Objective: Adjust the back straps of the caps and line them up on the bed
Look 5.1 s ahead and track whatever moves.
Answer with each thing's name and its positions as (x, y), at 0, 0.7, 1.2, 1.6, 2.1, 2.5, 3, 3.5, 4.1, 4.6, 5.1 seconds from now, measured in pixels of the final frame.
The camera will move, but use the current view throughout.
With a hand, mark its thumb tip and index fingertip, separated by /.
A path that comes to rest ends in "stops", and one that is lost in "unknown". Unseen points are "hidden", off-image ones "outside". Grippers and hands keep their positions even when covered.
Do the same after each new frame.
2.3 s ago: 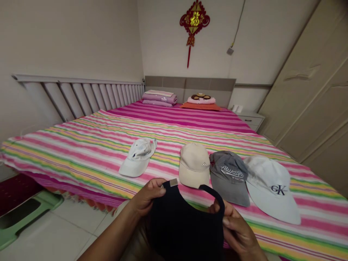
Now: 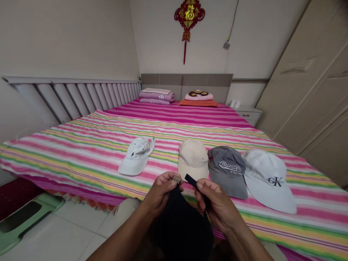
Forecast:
left hand: (178, 182)/(179, 177) (178, 186)/(179, 179) (180, 188)/(181, 181) (182, 191)/(181, 182) (183, 192)/(182, 184) (183, 193)/(183, 185) (179, 188)/(181, 183) (177, 188)/(178, 181) (180, 189)/(180, 181) (179, 188)/(180, 182) (178, 187)/(177, 180)
right hand: (197, 182)/(199, 193) (190, 186)/(194, 196) (189, 186)/(193, 198) (188, 187)/(192, 199) (187, 187)/(193, 199) (188, 188)/(192, 197) (189, 184)/(188, 191) (187, 192)/(189, 201) (187, 193)/(190, 195) (186, 190)/(189, 191) (186, 188)/(190, 195)

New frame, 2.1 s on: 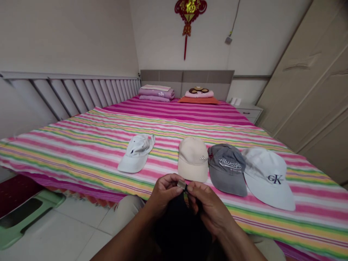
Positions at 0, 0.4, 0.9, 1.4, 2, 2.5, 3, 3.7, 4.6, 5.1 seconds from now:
left hand: (184, 190)/(182, 182) (183, 191)/(183, 183) (179, 186)/(182, 181) (177, 185)/(178, 179) (181, 187)/(180, 179) (179, 186)/(180, 179) (178, 185)/(178, 178) (180, 187)/(179, 180) (176, 180)/(183, 185) (177, 182)/(175, 185)
right hand: (187, 184)/(193, 197) (188, 186)/(192, 195) (189, 182)/(189, 189) (188, 190)/(189, 199) (187, 191)/(191, 193) (186, 188)/(189, 189) (187, 185)/(190, 193) (186, 185)/(191, 195) (188, 183)/(194, 193) (196, 187)/(198, 201)

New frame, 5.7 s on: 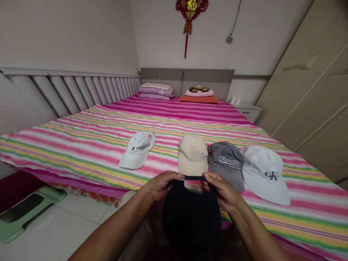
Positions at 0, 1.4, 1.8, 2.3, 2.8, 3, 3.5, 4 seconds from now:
navy baseball cap: (191, 217) (213, 195) (192, 190) (176, 190) (162, 185) (160, 182) (163, 149) (165, 147)
left hand: (183, 177)/(182, 180) (173, 167)/(178, 168) (167, 166)/(173, 166) (155, 182)/(160, 182) unknown
right hand: (204, 174)/(206, 181) (243, 168)/(238, 164) (232, 175)/(217, 173) (200, 168)/(190, 167) (182, 156)/(172, 155) (189, 163)/(177, 161) (214, 186)/(209, 186) (210, 188)/(207, 189)

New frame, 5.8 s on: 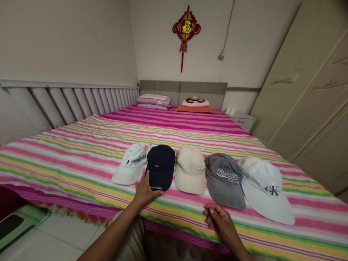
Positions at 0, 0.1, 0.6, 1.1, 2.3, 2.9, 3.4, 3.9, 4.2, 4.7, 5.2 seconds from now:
white cap with brass buckle: (131, 163) (131, 163) (131, 163) (131, 163) (130, 163) (128, 178) (180, 210) (199, 225) (205, 230) (204, 235) (203, 243)
left hand: (160, 190)/(148, 171) (160, 189)/(149, 170) (161, 188)/(150, 170) (161, 187)/(151, 169) (124, 180)/(123, 179) (134, 216)/(131, 199) (159, 251)/(167, 232) (177, 203)/(187, 202) (174, 201)/(188, 200) (175, 204)/(177, 201) (177, 204)/(181, 201)
right hand: (209, 208)/(206, 208) (209, 208)/(206, 208) (209, 208)/(205, 208) (209, 208)/(206, 208) (208, 210)/(205, 209) (189, 209)/(187, 213) (195, 215)/(190, 203) (217, 233)/(209, 214) (237, 239)/(221, 214) (229, 250)/(218, 219) (238, 247)/(222, 227)

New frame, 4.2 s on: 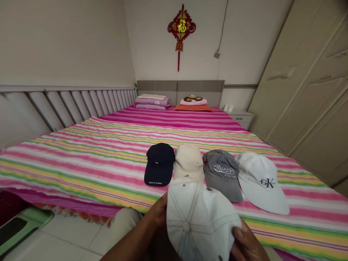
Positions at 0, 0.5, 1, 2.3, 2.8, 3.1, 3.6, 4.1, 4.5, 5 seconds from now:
white cap with brass buckle: (201, 221) (200, 226) (199, 232) (198, 240) (201, 239) (201, 238) (195, 235) (194, 235) (195, 237) (198, 244)
left hand: (172, 196)/(185, 195) (173, 198)/(175, 196) (175, 198)/(179, 195) (199, 193)/(195, 198) (207, 206)/(205, 193) (208, 203)/(205, 192) (194, 186)/(197, 184) (193, 188)/(194, 183) (194, 193)/(194, 186) (200, 205)/(200, 195)
right hand: (231, 228)/(218, 207) (225, 239)/(215, 212) (232, 235)/(218, 218) (222, 192)/(221, 197) (207, 191)/(210, 199) (206, 191)/(209, 199) (214, 192)/(213, 206) (210, 193)/(209, 207) (208, 194)/(208, 208) (207, 197)/(209, 208)

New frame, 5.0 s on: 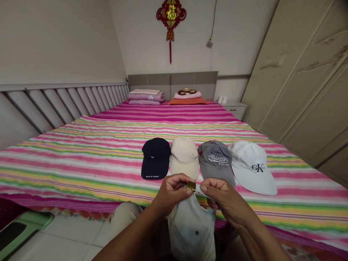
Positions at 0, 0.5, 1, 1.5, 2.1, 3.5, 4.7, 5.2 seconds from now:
left hand: (194, 193)/(193, 183) (193, 194)/(196, 184) (192, 189)/(195, 181) (191, 190)/(194, 183) (191, 189)/(194, 183) (189, 190)/(191, 185) (187, 189)/(185, 184) (188, 194)/(187, 188)
right hand: (200, 185)/(203, 194) (199, 185)/(205, 194) (197, 185)/(200, 195) (196, 186)/(200, 196) (196, 186)/(199, 196) (191, 191)/(197, 201) (192, 189)/(193, 195) (190, 191)/(193, 199)

